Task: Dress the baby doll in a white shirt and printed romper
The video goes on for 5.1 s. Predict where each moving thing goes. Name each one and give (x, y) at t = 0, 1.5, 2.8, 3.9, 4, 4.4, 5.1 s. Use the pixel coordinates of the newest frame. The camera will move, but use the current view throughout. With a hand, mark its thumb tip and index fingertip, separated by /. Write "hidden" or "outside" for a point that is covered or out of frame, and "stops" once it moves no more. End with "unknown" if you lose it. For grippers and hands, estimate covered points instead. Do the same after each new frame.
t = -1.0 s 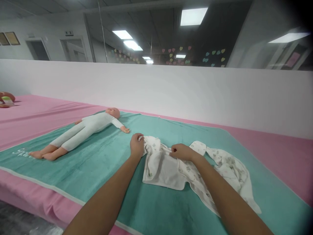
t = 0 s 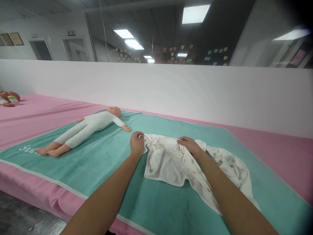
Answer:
white baby shirt: (169, 159) (171, 149) (171, 149) (169, 150) (169, 150) (171, 150) (172, 151)
left hand: (142, 136)/(143, 135) (142, 139)/(139, 137) (164, 151)/(162, 147) (143, 145)/(148, 140) (145, 146)/(149, 143) (142, 131)/(144, 135) (130, 133)/(130, 134)
right hand: (178, 141)/(179, 143) (193, 143)/(193, 140) (175, 146)/(176, 141) unknown

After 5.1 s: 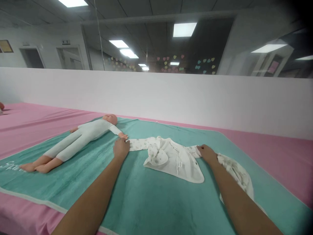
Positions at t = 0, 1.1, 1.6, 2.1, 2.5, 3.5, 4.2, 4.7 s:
white baby shirt: (171, 157) (171, 151) (176, 152) (174, 154) (177, 154) (179, 162) (174, 159) (176, 161)
left hand: (128, 142)/(127, 142) (120, 135)/(116, 132) (129, 138)/(126, 133) (144, 146)/(144, 147) (161, 164)/(157, 163) (158, 162)/(151, 168) (169, 168)/(167, 171) (171, 170)/(167, 177)
right hand: (198, 146)/(200, 150) (213, 141)/(212, 144) (213, 140)/(212, 143) (196, 149)/(198, 148) (199, 165)/(202, 161) (215, 164)/(209, 159) (183, 180)/(176, 180) (186, 170)/(181, 168)

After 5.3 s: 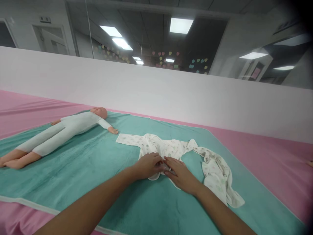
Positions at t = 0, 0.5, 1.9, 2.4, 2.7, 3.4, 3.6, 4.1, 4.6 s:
white baby shirt: (163, 152) (162, 155) (159, 158) (157, 156) (160, 157) (153, 155) (153, 153) stops
left hand: (165, 167)/(162, 165) (156, 157)/(157, 150) (119, 136)/(120, 135) (136, 142)/(141, 143) (145, 153)/(148, 145) (144, 148)/(145, 139) (143, 147)/(143, 136) (139, 145)/(140, 136) (135, 142)/(137, 131)
right hand: (166, 170)/(162, 160) (166, 168)/(165, 156) (198, 156)/(195, 146) (170, 164)/(167, 155) (182, 156)/(179, 152) (161, 149)/(162, 143) (164, 144)/(167, 136) (173, 143)/(174, 137) (173, 144)/(175, 135)

